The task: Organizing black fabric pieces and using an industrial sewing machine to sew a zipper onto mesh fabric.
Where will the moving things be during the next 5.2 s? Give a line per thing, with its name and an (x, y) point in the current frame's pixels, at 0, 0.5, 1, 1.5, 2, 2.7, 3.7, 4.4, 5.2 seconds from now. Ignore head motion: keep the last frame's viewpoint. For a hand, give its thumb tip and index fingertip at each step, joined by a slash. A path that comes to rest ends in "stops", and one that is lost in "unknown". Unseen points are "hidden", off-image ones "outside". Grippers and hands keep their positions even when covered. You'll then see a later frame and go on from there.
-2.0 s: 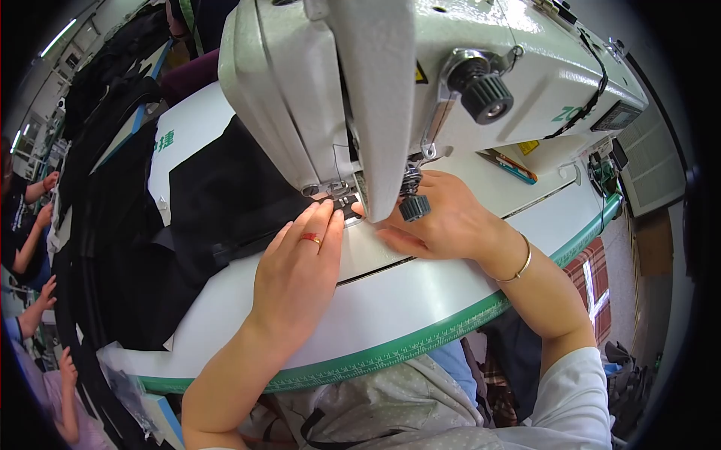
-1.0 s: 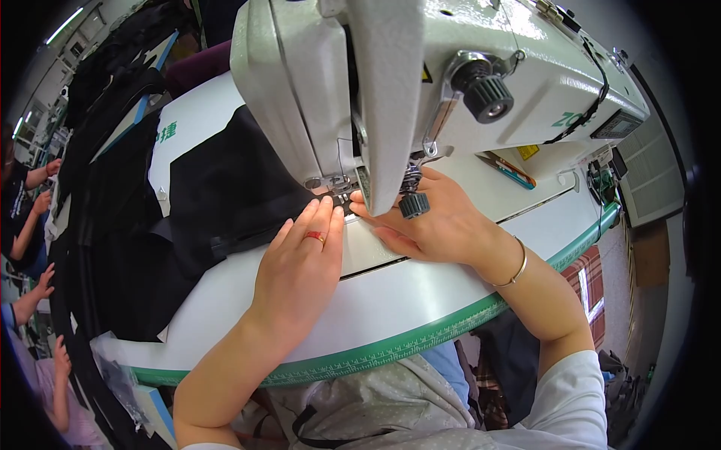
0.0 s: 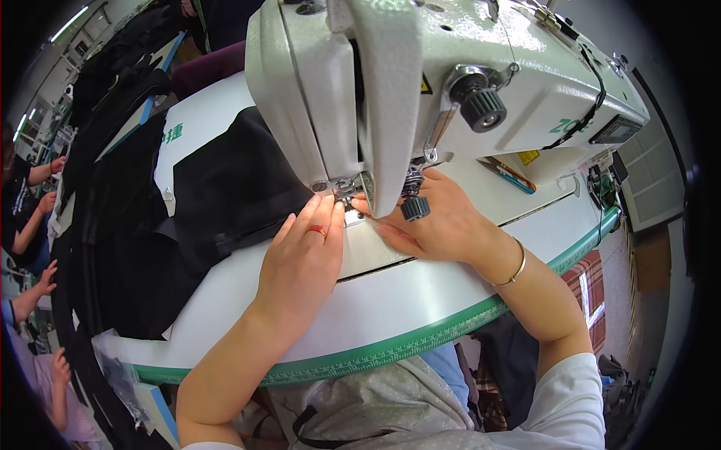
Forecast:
black fabric piece with zipper: (241, 191) (228, 197) (192, 210) (173, 230) (167, 307) outside hidden hidden outside
left hand: (332, 238)/(337, 207) (326, 232)/(332, 200) (323, 218)/(326, 191) (279, 205)/(254, 169) (202, 276)/(202, 262) outside (232, 426)/(224, 410) (241, 413)/(252, 403) (343, 420)/(330, 417)
right hand: (384, 229)/(381, 218) (384, 227)/(400, 222) (409, 199)/(423, 193) (421, 162)/(421, 149) (481, 211)/(472, 184) outside (361, 448)/(387, 423) (395, 402)/(434, 394) (370, 418)/(376, 410)

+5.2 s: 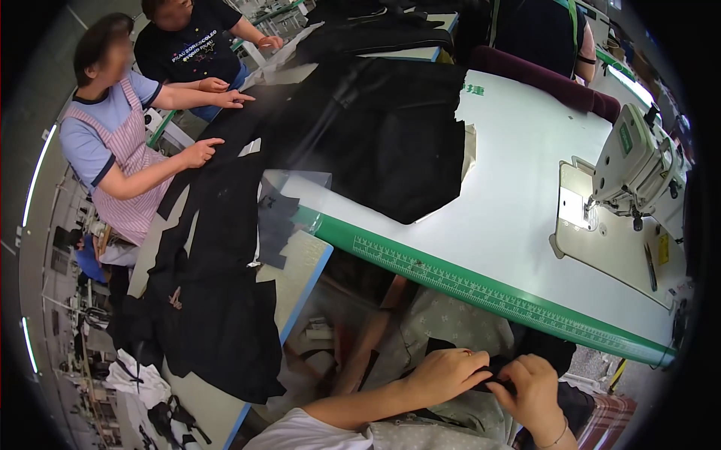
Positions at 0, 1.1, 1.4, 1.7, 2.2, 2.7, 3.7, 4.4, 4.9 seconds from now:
black fabric piece with zipper: (487, 373) (486, 385) (482, 411) (467, 387) (465, 381) (467, 369) stops
left hand: (483, 372)/(474, 364) (461, 389)/(447, 384) (436, 375)/(433, 367) (430, 335)/(416, 330) (424, 337)/(425, 318) (445, 356)/(452, 329) (446, 353)/(452, 328) (305, 270)/(308, 264) (212, 195)/(195, 189)
right hand: (495, 385)/(510, 377) (526, 388)/(524, 374) (557, 447)/(565, 418) (535, 410)/(543, 402) (562, 366)/(569, 350) (548, 379)/(555, 346) outside (568, 256)/(564, 271) (559, 265)/(559, 276)

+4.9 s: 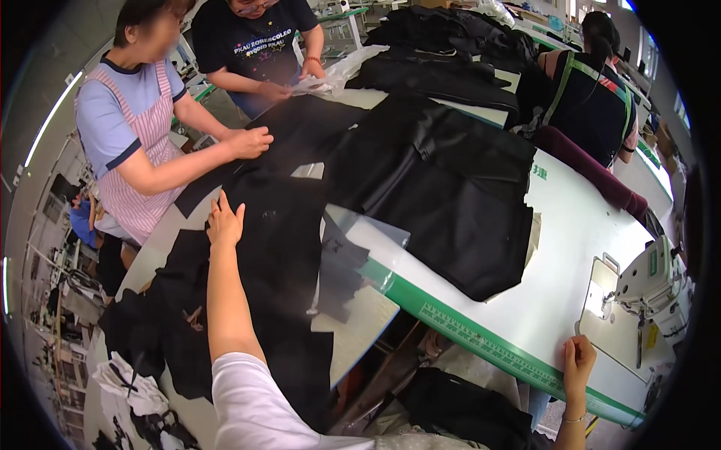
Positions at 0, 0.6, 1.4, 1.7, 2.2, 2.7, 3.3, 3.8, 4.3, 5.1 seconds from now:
left hand: (240, 205)/(221, 193) (243, 216)/(233, 207) (344, 238)/(338, 202) (362, 264)/(363, 228) (362, 266)/(364, 232) (364, 264)/(364, 233) (368, 265)/(367, 232) stops
right hand: (571, 341)/(568, 350) (572, 349)/(571, 357) (568, 351)/(569, 358) (569, 354)/(570, 360) (569, 356)/(571, 360) (571, 355)/(572, 360) (575, 354)/(576, 357) (566, 347)/(568, 348) stops

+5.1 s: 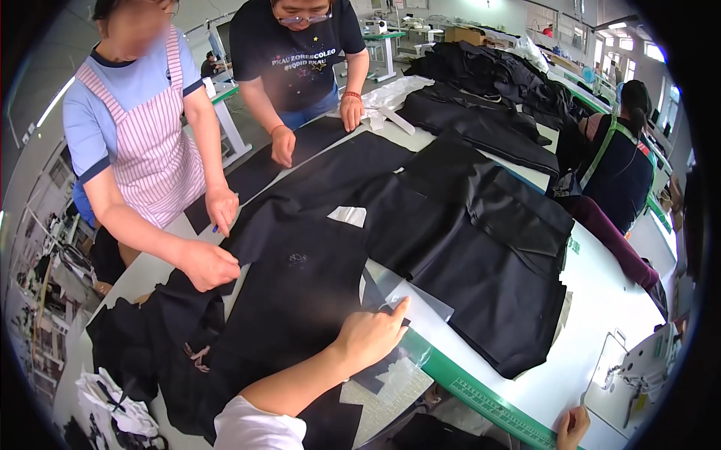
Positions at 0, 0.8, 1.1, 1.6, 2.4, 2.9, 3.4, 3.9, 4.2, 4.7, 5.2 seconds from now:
left hand: (402, 329)/(405, 296) (402, 329)/(405, 296) (402, 329)/(404, 297) (401, 328)/(402, 296) (400, 329)/(401, 297) (394, 324)/(401, 290) (375, 306)/(383, 288) (472, 330)/(471, 311) (512, 378)/(517, 361) (507, 309)/(510, 297) (502, 301)/(502, 301)
right hand: (567, 414)/(567, 416) (566, 414)/(569, 414) (567, 413)/(568, 415) (567, 413)/(568, 414) (568, 415)/(570, 421) (561, 417)/(565, 421) (554, 411)/(559, 415) (555, 429)/(556, 427) unknown

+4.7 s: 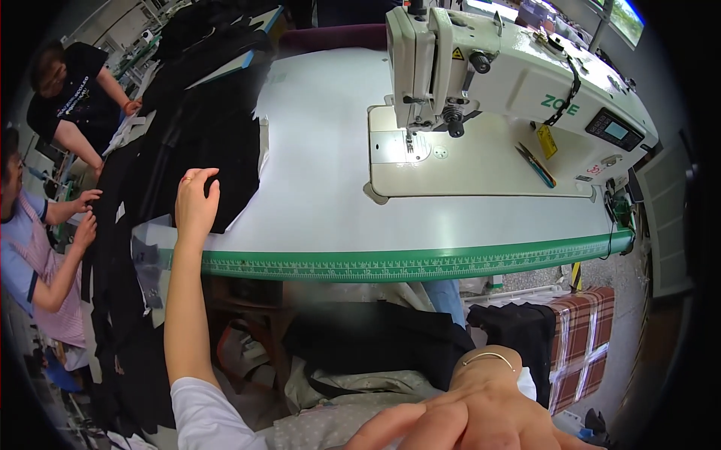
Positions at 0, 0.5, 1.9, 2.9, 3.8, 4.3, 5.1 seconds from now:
black fabric piece with zipper: (377, 340) (377, 340) (387, 347) (395, 344) stops
black mesh fabric panel: (223, 157) (223, 157) (223, 157) (237, 154) (353, 264) (439, 241) (448, 210)
left hand: (214, 181)/(213, 171) (221, 178)/(219, 178) (343, 319)/(351, 303) (229, 114)/(228, 110) (369, 286)/(383, 268) (340, 287)/(355, 234) unknown
right hand: (559, 415)/(444, 427) (438, 228)/(433, 220) (429, 327)/(430, 309) (458, 227)/(461, 224) (425, 276)/(423, 234) (569, 212)/(578, 194) (475, 210)/(476, 168)

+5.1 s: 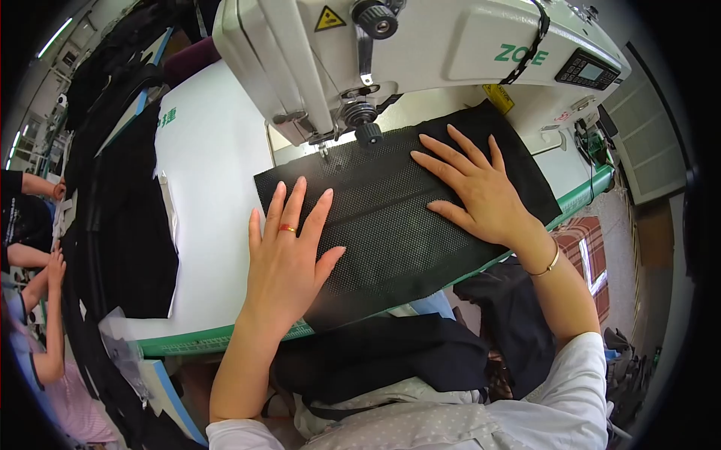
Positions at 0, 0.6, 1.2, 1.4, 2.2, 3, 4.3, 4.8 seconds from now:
black fabric piece with zipper: (383, 354) (383, 354) (383, 354) (383, 354) (383, 354) (396, 355) (165, 338) (136, 213)
right hand: (431, 206)/(421, 155) (502, 152)/(500, 136) (567, 174)/(565, 157) (513, 182)/(511, 148) (482, 170)/(471, 137) (471, 318)/(465, 310) (284, 442)/(254, 286) (86, 195)/(79, 187)

